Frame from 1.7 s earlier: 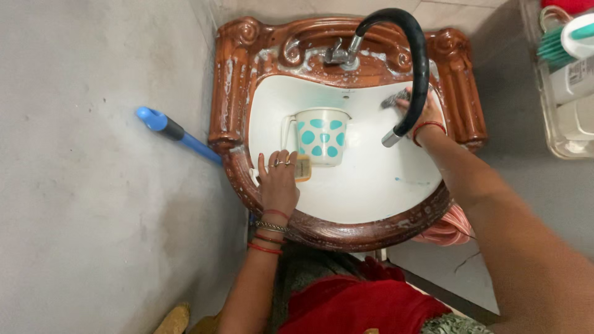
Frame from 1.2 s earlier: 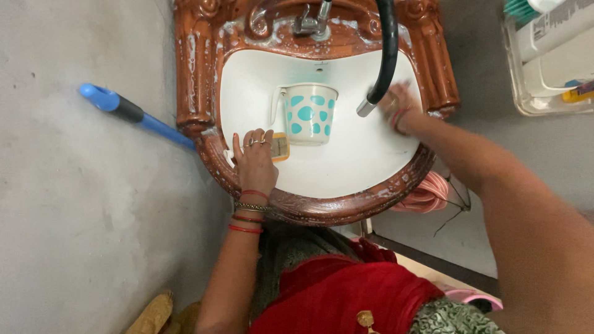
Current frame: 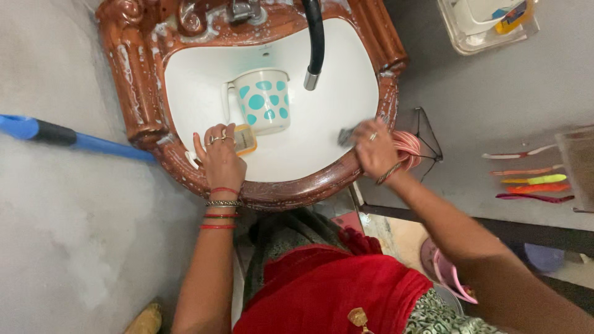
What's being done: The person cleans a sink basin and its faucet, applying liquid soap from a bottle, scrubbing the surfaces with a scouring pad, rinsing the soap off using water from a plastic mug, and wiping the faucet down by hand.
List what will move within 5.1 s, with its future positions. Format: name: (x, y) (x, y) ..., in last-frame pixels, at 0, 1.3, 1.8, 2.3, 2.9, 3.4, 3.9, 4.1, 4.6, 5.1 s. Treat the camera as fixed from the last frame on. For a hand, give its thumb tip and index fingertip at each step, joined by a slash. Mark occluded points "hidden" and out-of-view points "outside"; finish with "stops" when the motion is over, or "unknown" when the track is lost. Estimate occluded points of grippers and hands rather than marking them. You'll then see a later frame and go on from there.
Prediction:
steel wool scouring pad: (355, 135) (348, 113) (319, 109) (325, 96) (308, 141) (313, 128) (324, 83) (326, 93) (330, 120) (342, 108)
amber liquid soap pump bottle: (236, 142) (263, 142) (263, 143) (263, 143) (263, 142) (261, 144) (263, 144) (264, 143) (283, 127) (277, 101)
white plastic mug with teal dots: (263, 100) (263, 100) (263, 100) (263, 100) (263, 100) (263, 100) (263, 100) (263, 100) (263, 100) (269, 110)
left hand: (231, 151)/(233, 126) (257, 157)/(259, 126) (260, 160)/(254, 129) (262, 161)/(256, 128) (261, 160)/(255, 128) (260, 162)/(254, 130) (261, 160)/(253, 129) (262, 156)/(251, 127) (277, 139)/(278, 110) (270, 108)/(268, 88)
right hand: (358, 144)/(350, 137) (343, 123)/(346, 122) (326, 131)/(313, 115) (330, 123)/(322, 110) (303, 158)/(294, 147) (309, 140)/(304, 129) (319, 118)/(314, 89) (280, 173)/(271, 165) (329, 138)/(324, 127) (350, 128)/(340, 118)

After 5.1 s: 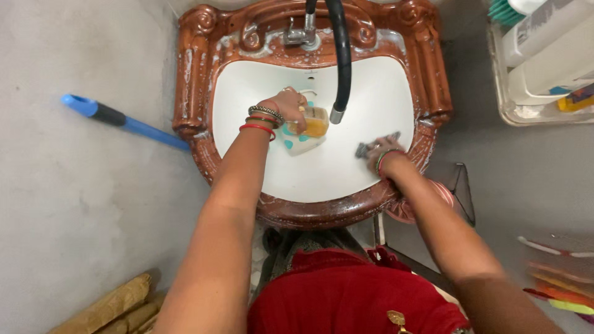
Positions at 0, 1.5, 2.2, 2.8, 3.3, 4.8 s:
steel wool scouring pad: (373, 147) (285, 165) (266, 190) hidden hidden (316, 197)
amber liquid soap pump bottle: (309, 125) (222, 128) (224, 131) (226, 128) (212, 113) (295, 154)
white plastic mug with teal dots: (302, 130) (206, 66) (207, 69) (210, 68) (211, 71) (295, 111)
left hand: (300, 130)/(305, 111) (207, 128)/(216, 109) (206, 135)/(217, 110) (206, 139)/(215, 109) (196, 120)/(198, 90) (284, 159)/(294, 145)
right hand: (374, 168)/(369, 155) (297, 175)/(289, 154) (291, 214)/(273, 196) (208, 181)/(194, 161) (224, 179)/(208, 167) (315, 226)/(310, 209)

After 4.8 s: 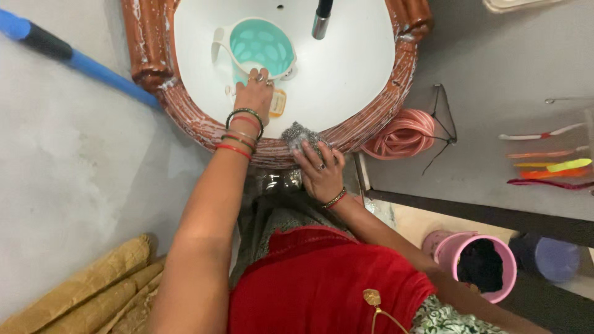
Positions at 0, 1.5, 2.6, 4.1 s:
steel wool scouring pad: (300, 137) outside outside outside
left hand: (259, 108)/(266, 90) (348, 156)/(345, 114) (355, 157)/(346, 115) (216, 104)/(181, 84)
right hand: (305, 168)/(296, 149) (391, 16)/outside outside outside

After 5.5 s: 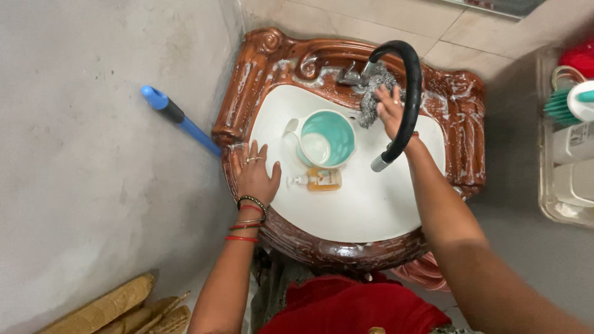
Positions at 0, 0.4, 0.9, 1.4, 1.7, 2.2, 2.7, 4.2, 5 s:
black flexible faucet spout: (413, 76) (400, 83) (415, 90) (380, 47) (378, 26) outside outside outside outside
left hand: (277, 164)/(263, 146) (382, 130)/(384, 112) (374, 143)/(388, 146) (365, 105)/(367, 130) (358, 54)/(365, 77) (387, 18)/(380, 19) (375, 13)/(376, 1) outside/(370, 6) (386, 34)/(377, 28)
right hand: (382, 104)/(383, 91) (353, 141)/(361, 152) (387, 148)/(384, 137) (396, 24)/(375, 25) (354, 54)/(356, 39) outside (366, 43)/(368, 33) (346, 70)/(352, 60) (319, 109)/(326, 96)

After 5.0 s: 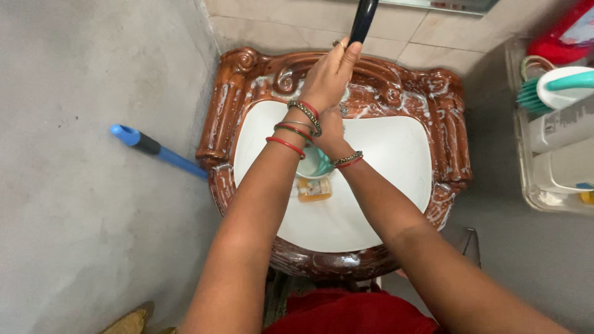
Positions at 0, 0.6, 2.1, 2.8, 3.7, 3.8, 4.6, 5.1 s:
steel wool scouring pad: hidden (327, 94) hidden (313, 49) (177, 132) (187, 65) (185, 58) (226, 34)
black flexible faucet spout: (366, 13) (378, 43) (363, 33) stops
left hand: (355, 46)/(349, 40) (367, 95)/(364, 103) (266, 197)/(264, 188) (264, 202)/(265, 194) (264, 201)/(266, 195) (264, 201)/(267, 196) (266, 197)/(267, 193) (267, 196)/(269, 192)
right hand: (305, 120)/(311, 107) (310, 125)/(320, 109) (331, 20)/(358, 48) (294, 33)/(322, 40) (210, 134)/(202, 129) (212, 81)/(206, 73) (211, 72)/(206, 58) (243, 58)/(244, 30)

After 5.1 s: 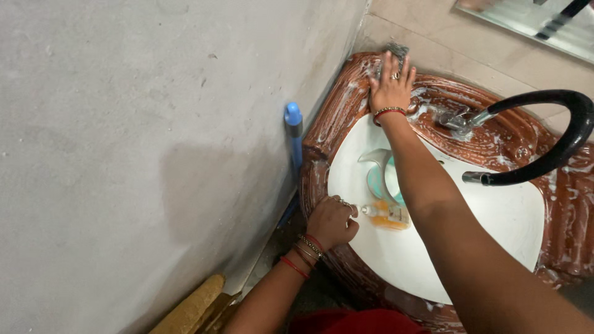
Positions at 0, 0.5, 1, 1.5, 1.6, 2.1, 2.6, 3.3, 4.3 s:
steel wool scouring pad: (394, 58) (391, 73) (353, 111) (390, 108) (407, 115) (419, 117) (461, 150) (327, 193) (309, 179)
white plastic mug with teal dots: (392, 179) (392, 179) (392, 179) (392, 179) (392, 179) (382, 205) (372, 200) (305, 236) (302, 274)
left hand: (352, 222)/(353, 218) (348, 223)/(348, 219) (350, 223)/(350, 219) (361, 216)/(371, 206) (373, 209)/(387, 200) (348, 234)/(359, 230) (347, 231)/(353, 228) (282, 284)/(292, 282) (272, 318)/(265, 321)
right hand: (374, 78)/(389, 53) (381, 89)/(392, 64) (340, 122)/(357, 108) (392, 125)/(392, 119) (405, 127)/(407, 124) (393, 128)/(422, 109) (436, 158)/(468, 145) (316, 226)/(309, 199) (315, 219)/(305, 200)

